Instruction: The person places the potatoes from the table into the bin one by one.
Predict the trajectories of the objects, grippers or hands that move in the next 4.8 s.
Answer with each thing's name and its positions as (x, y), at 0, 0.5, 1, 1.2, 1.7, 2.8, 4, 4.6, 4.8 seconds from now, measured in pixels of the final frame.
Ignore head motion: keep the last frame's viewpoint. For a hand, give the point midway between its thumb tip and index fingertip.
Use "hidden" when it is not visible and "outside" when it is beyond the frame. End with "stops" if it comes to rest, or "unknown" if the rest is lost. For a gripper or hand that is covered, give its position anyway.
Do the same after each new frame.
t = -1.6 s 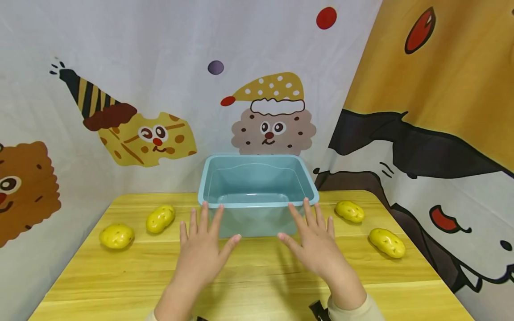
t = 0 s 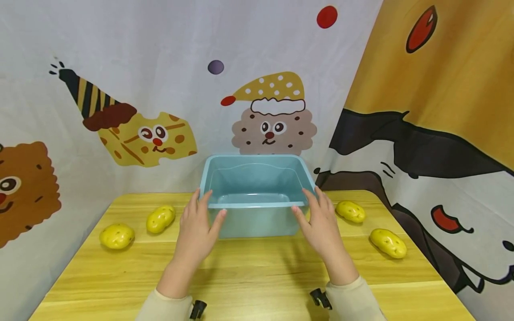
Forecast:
right hand: (300, 199) (302, 193) (302, 191) stops

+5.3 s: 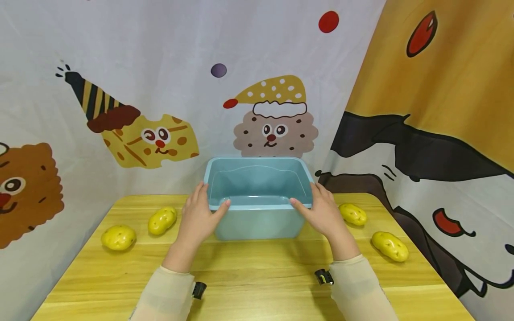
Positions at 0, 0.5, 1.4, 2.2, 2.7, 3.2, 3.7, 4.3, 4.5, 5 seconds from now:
right hand: (304, 191) (305, 191) (308, 194) (315, 198) (324, 204) (335, 211) (346, 218) (357, 229) (360, 230) (372, 237)

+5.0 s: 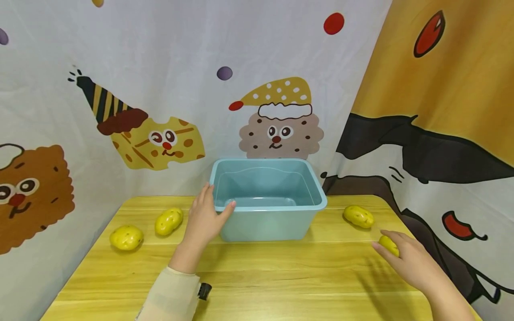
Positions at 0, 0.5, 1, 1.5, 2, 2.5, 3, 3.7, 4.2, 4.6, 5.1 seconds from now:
right hand: (379, 239) (385, 242) (392, 243) (395, 241) (395, 239) (395, 238) (396, 241) stops

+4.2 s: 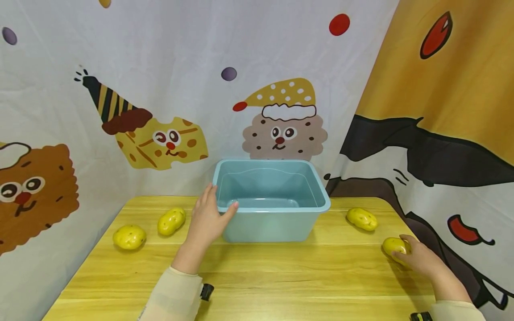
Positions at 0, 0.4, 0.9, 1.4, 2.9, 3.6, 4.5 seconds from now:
yellow potato: (400, 251) (400, 251) (398, 252) (397, 253) (399, 244) (398, 240) (394, 229)
right hand: (399, 245) (399, 246) (397, 247) (395, 247) (400, 237) (398, 231) (392, 223)

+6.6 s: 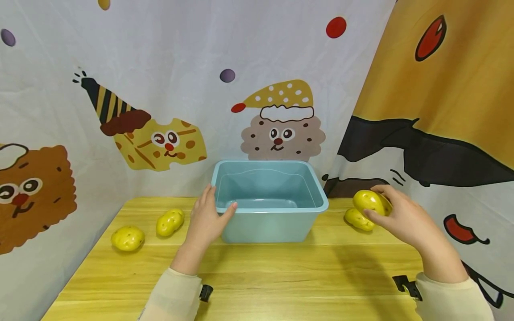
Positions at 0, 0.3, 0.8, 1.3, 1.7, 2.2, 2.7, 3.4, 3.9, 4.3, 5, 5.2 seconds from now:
yellow potato: (372, 205) (370, 201) (366, 195) (359, 188) (354, 183) (348, 175) (343, 169) (333, 165) (325, 164) (318, 164) (308, 166) (305, 166)
right hand: (369, 200) (368, 197) (364, 191) (357, 184) (351, 178) (345, 172) (339, 165) (328, 160) (320, 159) (314, 160) (303, 163) (299, 163)

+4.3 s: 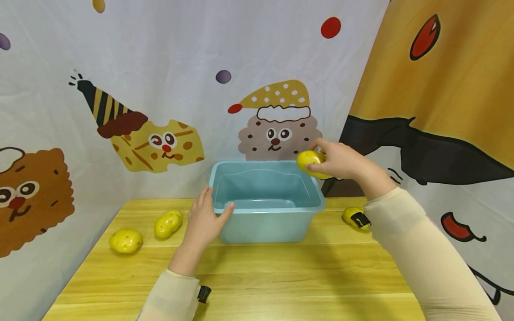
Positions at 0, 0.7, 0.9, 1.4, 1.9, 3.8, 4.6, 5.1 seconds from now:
yellow potato: (315, 164) (305, 166) (302, 166) (299, 169) (296, 171) (298, 184) (281, 207) (281, 207)
right hand: (310, 160) (299, 163) (296, 163) (293, 165) (289, 168) (292, 180) stops

